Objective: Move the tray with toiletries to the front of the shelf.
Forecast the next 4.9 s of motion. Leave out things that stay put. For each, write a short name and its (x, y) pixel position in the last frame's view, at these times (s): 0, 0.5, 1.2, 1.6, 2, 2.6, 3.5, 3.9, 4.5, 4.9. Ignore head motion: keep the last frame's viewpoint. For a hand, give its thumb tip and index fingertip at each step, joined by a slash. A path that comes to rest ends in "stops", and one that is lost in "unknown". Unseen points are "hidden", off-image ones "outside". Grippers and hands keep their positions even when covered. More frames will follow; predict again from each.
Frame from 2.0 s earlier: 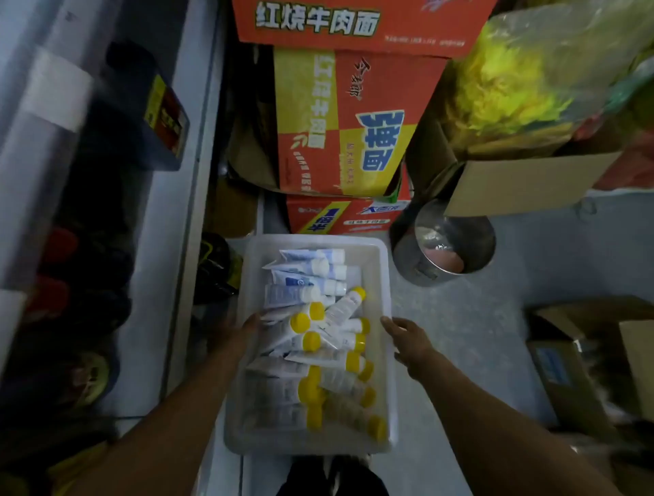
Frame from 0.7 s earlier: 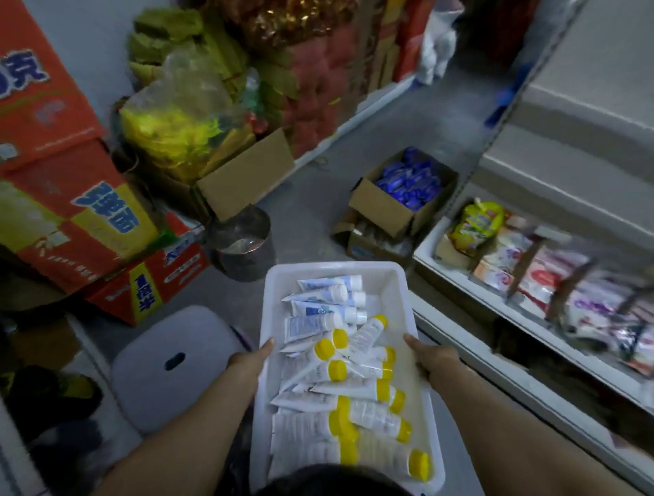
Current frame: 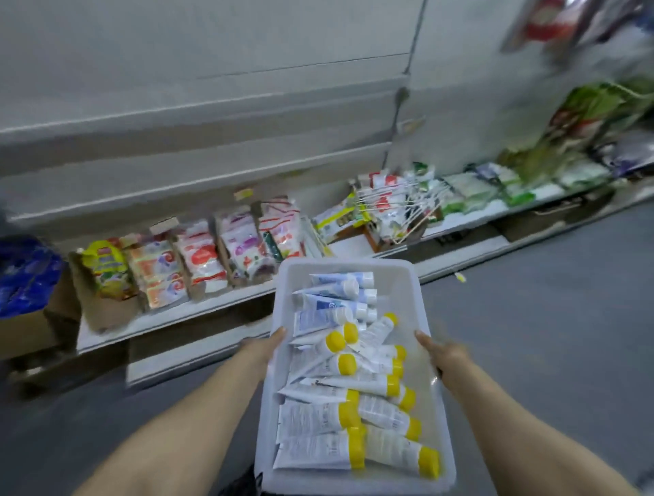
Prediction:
white plastic tray: (354, 376) (508, 306) outside outside outside outside outside outside outside outside
left hand: (290, 324)/(269, 344) (471, 240)/(440, 258) (652, 194)/(606, 212) outside outside outside outside outside outside outside
right hand: (407, 336)/(430, 357) (597, 291)/(614, 326) outside outside outside outside outside outside outside outside

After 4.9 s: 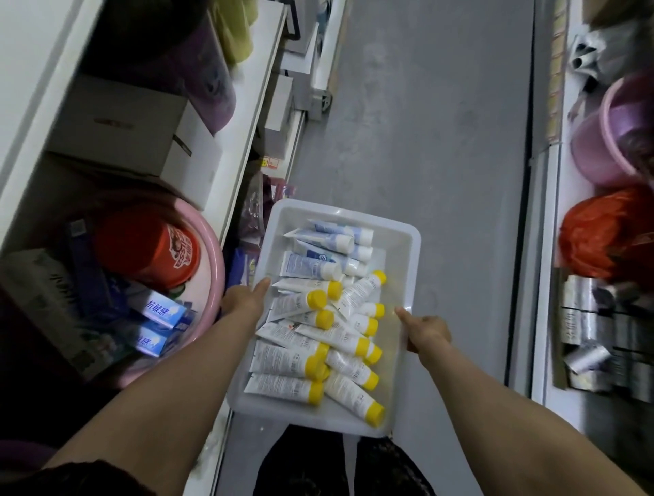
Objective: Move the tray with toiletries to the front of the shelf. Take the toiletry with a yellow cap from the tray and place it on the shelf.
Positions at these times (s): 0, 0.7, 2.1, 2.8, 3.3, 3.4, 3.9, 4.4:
white tube with yellow cap: (285, 362) (285, 362) (276, 360) outside hidden hidden hidden hidden
white tube with yellow cap: (296, 304) (296, 304) (294, 310) (291, 403) hidden hidden hidden hidden
left hand: (269, 279)/(251, 302) (272, 265)/(257, 281) (291, 342)/(301, 372) outside/(266, 489) unknown
right hand: (393, 307)/(406, 334) (367, 274)/(380, 283) (292, 307)/(308, 306) (310, 446)/(302, 435) unknown

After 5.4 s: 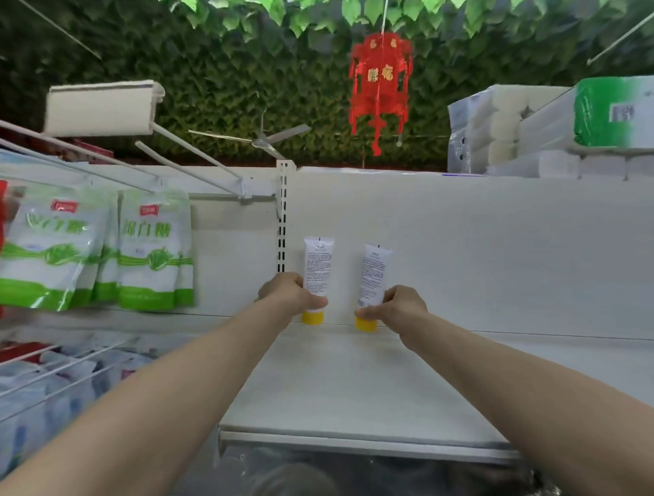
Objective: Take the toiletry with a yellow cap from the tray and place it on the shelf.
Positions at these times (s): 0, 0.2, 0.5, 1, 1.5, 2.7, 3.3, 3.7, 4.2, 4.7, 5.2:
white tube with yellow cap: (317, 279) (307, 286) (307, 292) (307, 297) (306, 296) (302, 296) (302, 296) (302, 288) stops
white tube with yellow cap: (372, 285) (360, 290) (354, 298) (348, 298) stops
left hand: (328, 300)/(307, 297) (322, 306)/(301, 301) (318, 309)/(300, 305) (322, 314)/(299, 313) (324, 315)/(298, 313) (325, 317)/(295, 315) (317, 306)/(280, 307) (374, 315)/(331, 289) outside unknown
right hand: (354, 314)/(373, 306) (338, 313)/(361, 307) (333, 318)/(357, 310) (331, 321)/(353, 314) (329, 323)/(348, 320) (331, 323)/(348, 324) (363, 328)/(385, 320) (431, 332)/(440, 294) outside unknown

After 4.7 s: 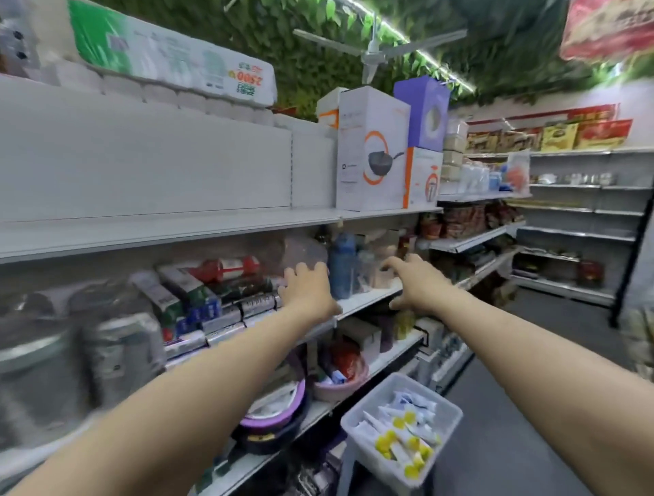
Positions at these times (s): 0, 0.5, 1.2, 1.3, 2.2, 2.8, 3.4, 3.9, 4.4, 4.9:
white tube with yellow cap: hidden hidden (388, 397) (388, 397) (381, 412) (386, 406) (331, 383) (151, 367) outside outside
white tube with yellow cap: hidden hidden (392, 395) (392, 395) (387, 407) (392, 397) (342, 375) (179, 358) outside outside
left hand: (343, 306)/(322, 274) (404, 313)/(385, 297) (386, 347)/(366, 344) (385, 360)/(365, 360) (384, 413)/(385, 428) (384, 400)/(386, 421) (335, 389)/(329, 396) (162, 375)/(130, 391) outside outside
right hand: (389, 307)/(382, 268) (426, 317)/(423, 295) (404, 340)/(401, 332) (402, 354)/(399, 348) (386, 409)/(398, 422) (393, 402)/(398, 410) (345, 384)/(346, 386) (197, 391)/(176, 379) outside outside

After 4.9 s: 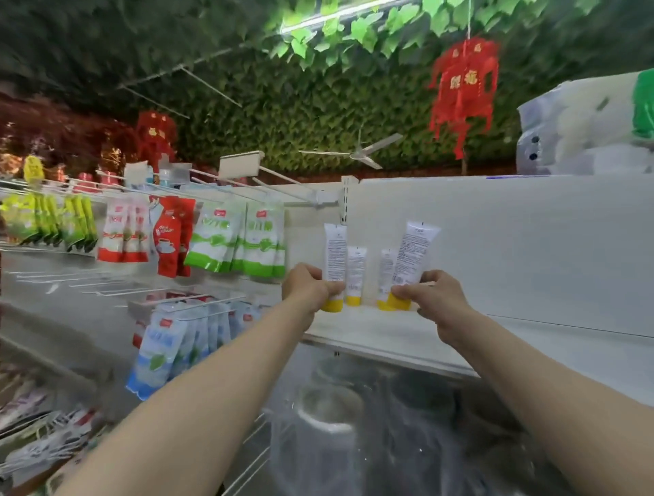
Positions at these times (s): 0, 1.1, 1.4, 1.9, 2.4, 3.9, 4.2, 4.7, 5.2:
white tube with yellow cap: (334, 266) (352, 276) (351, 276) (350, 276) (349, 277) (354, 278) stops
white tube with yellow cap: (411, 265) (383, 281) (382, 280) (382, 280) (382, 280) (387, 283) stops
left hand: (345, 286)/(325, 280) (361, 292)/(347, 286) (358, 293)/(342, 283) stops
right hand: (392, 291)/(411, 282) (371, 301)/(386, 302) stops

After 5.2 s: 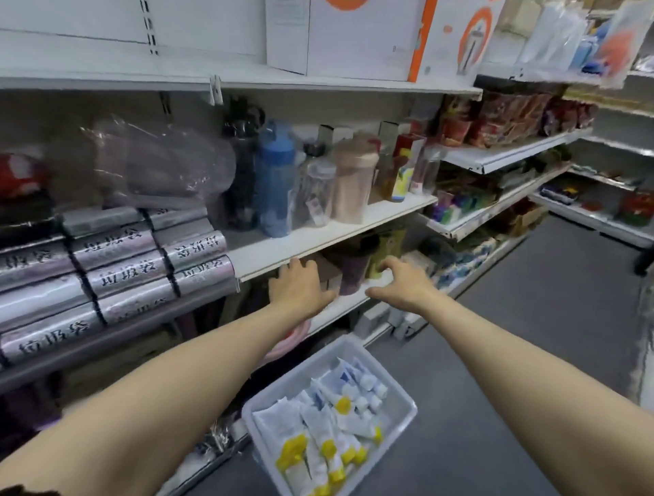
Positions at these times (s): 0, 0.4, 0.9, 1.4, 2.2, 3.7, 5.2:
white tube with yellow cap: (274, 432) (274, 432) (274, 432) (269, 428) (252, 433) hidden hidden
white tube with yellow cap: hidden (319, 426) (319, 426) (317, 424) (298, 406) hidden hidden
left hand: (335, 290)/(311, 273) (325, 328)/(301, 324) (307, 419)/(281, 434) (290, 426)/(274, 444) (273, 430)/(266, 442) unknown
right hand: (364, 292)/(375, 273) (352, 322)/(354, 309) (330, 407)/(336, 403) (316, 431)/(327, 440) (297, 419)/(302, 421) unknown

